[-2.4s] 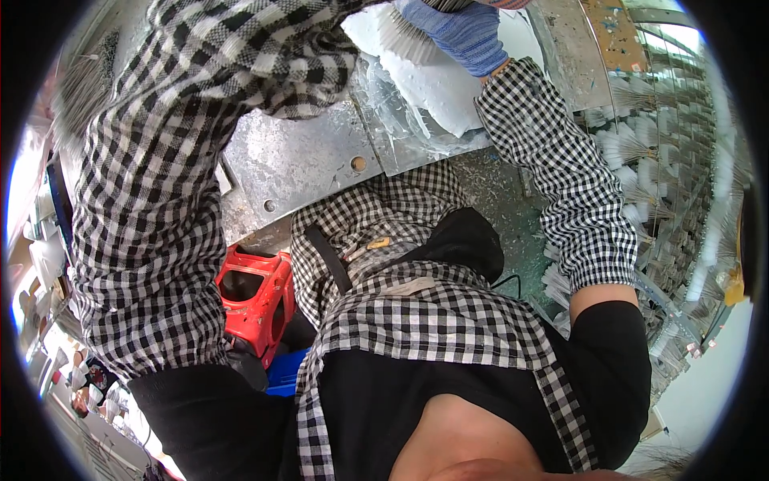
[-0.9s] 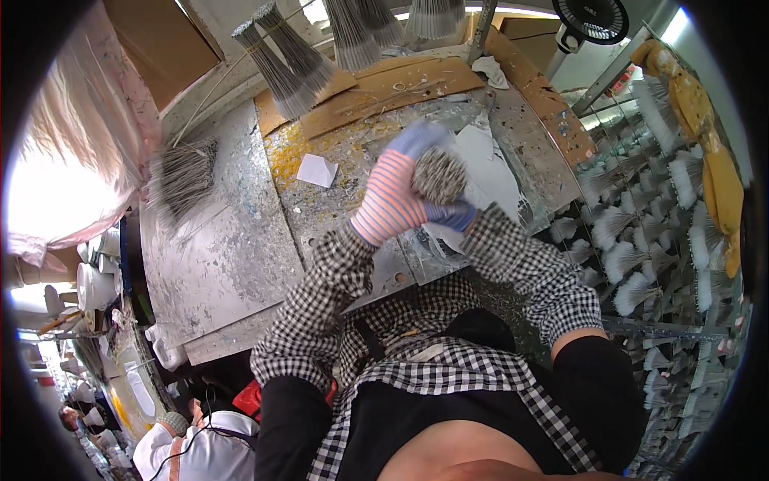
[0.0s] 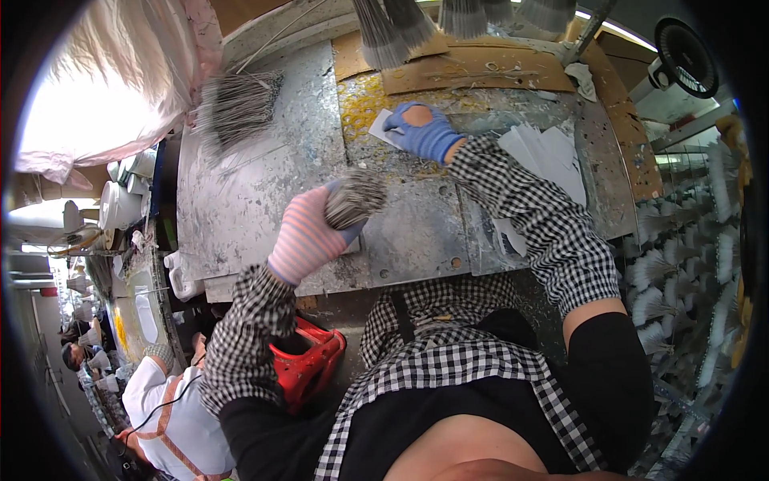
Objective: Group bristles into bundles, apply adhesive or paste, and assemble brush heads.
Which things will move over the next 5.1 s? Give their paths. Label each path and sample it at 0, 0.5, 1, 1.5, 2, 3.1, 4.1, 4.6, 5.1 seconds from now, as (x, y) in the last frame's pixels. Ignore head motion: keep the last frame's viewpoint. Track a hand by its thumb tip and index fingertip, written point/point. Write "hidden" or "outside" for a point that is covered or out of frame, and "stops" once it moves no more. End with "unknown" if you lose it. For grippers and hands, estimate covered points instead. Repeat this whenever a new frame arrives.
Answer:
bundle of grey bristles: (353, 202) (286, 191) (318, 195) (322, 187) (352, 223) (412, 221) (327, 323) (339, 319) (341, 319)
yellow rubber band: hidden (344, 140) (351, 170) (362, 190) (382, 171) hidden hidden hidden hidden
left hand: (364, 215)/(356, 201) (320, 185)/(309, 172) (359, 192)/(348, 181) (354, 180)/(348, 176) (389, 222)/(383, 200) (472, 206)/(474, 180) (320, 327)/(331, 313) (324, 329)/(338, 313) (317, 334)/(329, 310)
right hand: (390, 132)/(391, 125) (348, 142)/(348, 132) (363, 176)/(366, 155) (399, 223)/(372, 232) (373, 183)/(356, 133) (321, 470)/(231, 392) (403, 271)/(400, 262) (405, 264)/(405, 257) (405, 263)/(404, 257)

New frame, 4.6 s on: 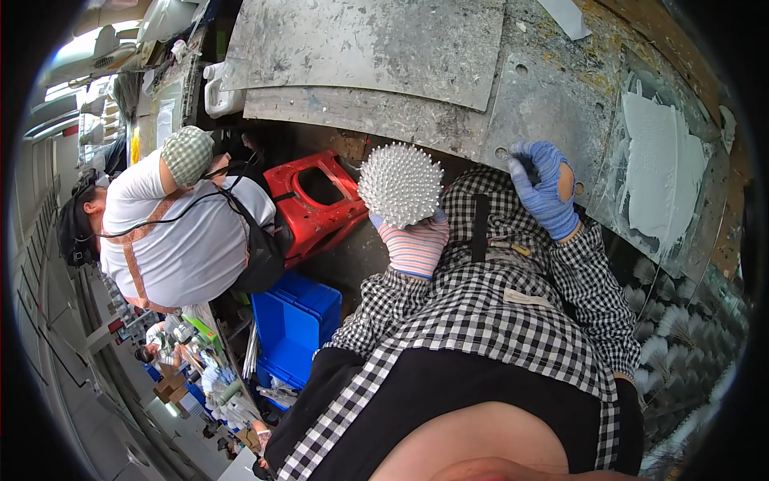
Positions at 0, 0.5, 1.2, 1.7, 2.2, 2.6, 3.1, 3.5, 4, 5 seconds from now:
bundle of grey bristles: (400, 186) (405, 188) (466, 189) (582, 104) (581, 133) (620, 198) (636, 127) (648, 122) (687, 171) (696, 173)
yellow rubber band: hidden hidden (396, 232) hidden hidden hidden (648, 50) hidden hidden (697, 183)
left hand: (378, 192)/(402, 178) (369, 196)/(394, 172) (508, 176)/(458, 103) (545, 196)/(525, 102) (559, 133)/(574, 103) (587, 151)/(568, 58) (628, 158)/(628, 116) (642, 121)/(639, 95) (705, 156)/(704, 126) (674, 156)/(700, 149)
right hand: (515, 160)/(517, 153) (516, 160)/(517, 152) (567, 177)/(512, 184) (526, 136)/(539, 103) (519, 147)/(533, 103) (605, 123)/(610, 97) (653, 191)/(661, 171) (616, 178)/(618, 162) (656, 167)/(662, 156) (634, 154)/(644, 144)

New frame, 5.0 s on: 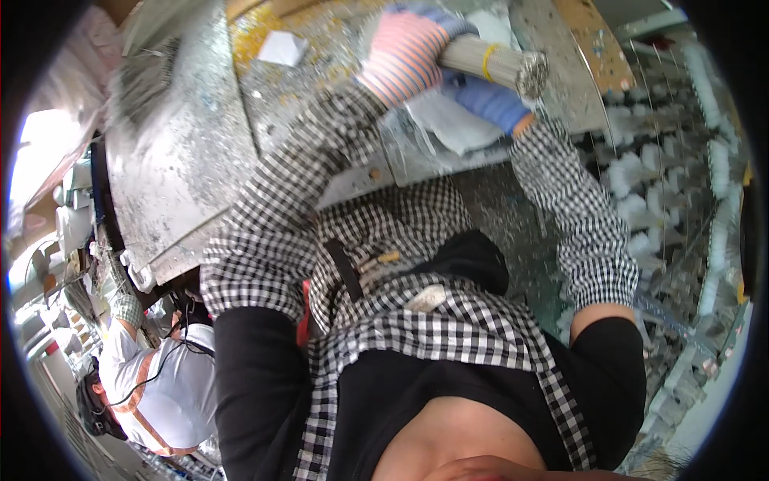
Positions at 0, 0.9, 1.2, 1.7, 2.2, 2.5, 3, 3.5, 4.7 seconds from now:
bundle of grey bristles: (469, 57) (198, 251) stops
bundle of grey bristles: hidden hidden hidden hidden (157, 100) (159, 125) (162, 149) (170, 183) hidden
yellow rubber band: (488, 61) (163, 213) (176, 211) stops
left hand: (454, 65)/(468, 30) (214, 224)/(207, 222) (216, 227)/(193, 229) (172, 163)/(145, 129) (161, 110)/(150, 84) (164, 140)/(155, 110) (168, 168)/(161, 136) (164, 180)/(164, 176) (337, 128)/(308, 83)
right hand: (441, 96)/(447, 78) (331, 149)/(322, 138) (311, 183)/(301, 170) (202, 132)/(196, 111) (155, 74)/(149, 43) (165, 82)/(153, 60) (169, 107)/(156, 65) (164, 99)/(130, 88) (210, 268)/(155, 200)

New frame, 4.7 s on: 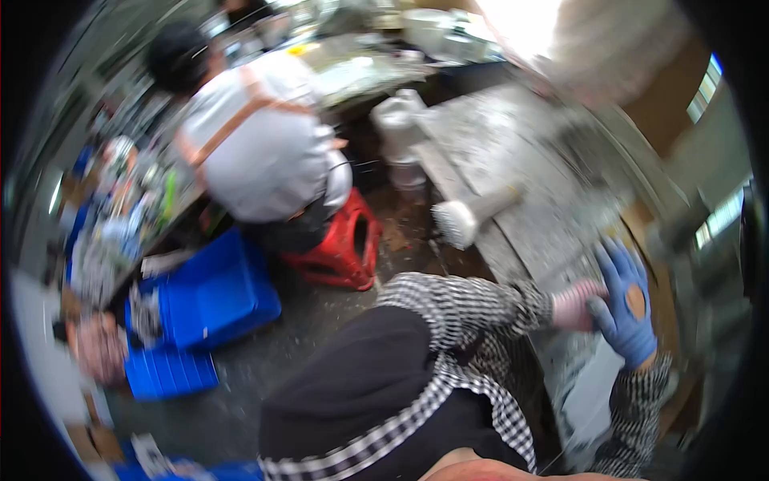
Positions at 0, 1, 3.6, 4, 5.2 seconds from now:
bundle of grey bristles: hidden (526, 327) (551, 335) (534, 336) (610, 303)
left hand: (604, 330)/(623, 310) (532, 321)/(552, 302) (515, 347)/(527, 369) (484, 384)/(502, 358) (614, 332)/(629, 308)
right hand: (595, 302)/(608, 250) (535, 327)/(571, 307) (496, 375)/(523, 355) (500, 362)/(500, 350) (592, 331)/(618, 311)

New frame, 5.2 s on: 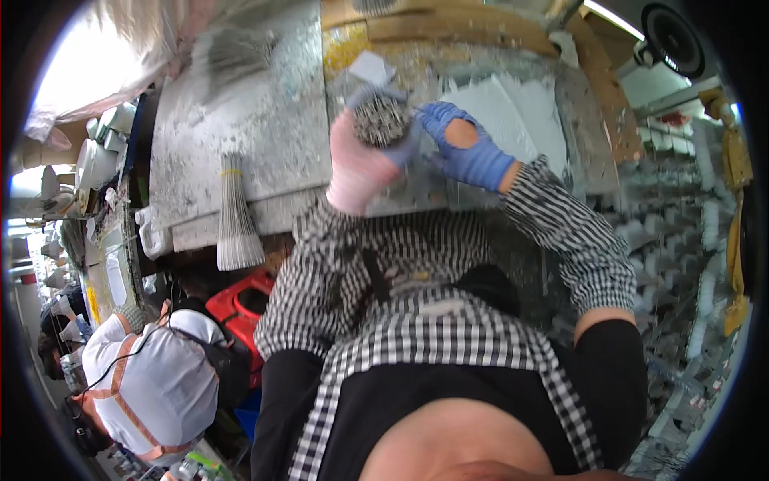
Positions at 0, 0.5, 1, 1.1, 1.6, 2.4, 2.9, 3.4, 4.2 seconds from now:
bundle of grey bristles: (381, 121) (368, 105) (356, 89) (384, 106) (385, 114) hidden hidden (493, 117) (487, 116)
left hand: (426, 127)/(405, 92) (418, 130)/(417, 101) (420, 101)/(389, 78) (417, 100)/(380, 83) (428, 103)/(414, 90) (437, 114)/(438, 94) (437, 117)/(455, 105) (524, 87)/(529, 73) (516, 86)/(517, 75)
right hand: (421, 140)/(411, 99) (279, 211)/(246, 134) (367, 172)/(359, 100) (367, 156)/(375, 120) (373, 175)/(381, 132) (367, 157)/(367, 122) (360, 169)/(357, 145) (478, 119)/(485, 93) (474, 107)/(480, 85)

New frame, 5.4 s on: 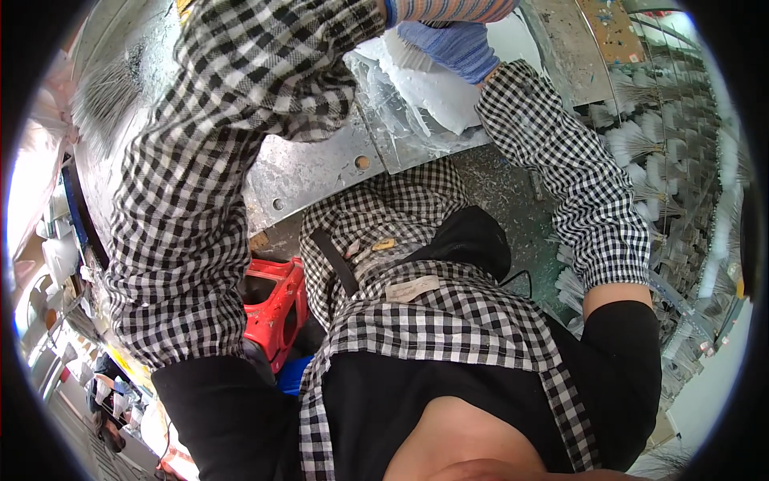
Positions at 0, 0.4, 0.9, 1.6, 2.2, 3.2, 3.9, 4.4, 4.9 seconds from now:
bundle of grey bristles: (418, 46) (428, 17) outside (165, 159) (139, 94) (253, 97) (262, 196) (307, 173) (320, 177)
yellow rubber band: hidden hidden hidden hidden (171, 60) (308, 25) hidden hidden hidden
left hand: outside outside (466, 43)/outside (186, 151)/(188, 150) (169, 72)/(159, 70) (294, 93)/(281, 61) (357, 185)/(334, 105) (356, 191)/(315, 148) (348, 182)/(338, 146)
right hand: (390, 25)/outside (378, 39)/outside outside (221, 48)/(224, 46) (181, 56)/(187, 51) outside (134, 242)/(64, 190) unknown

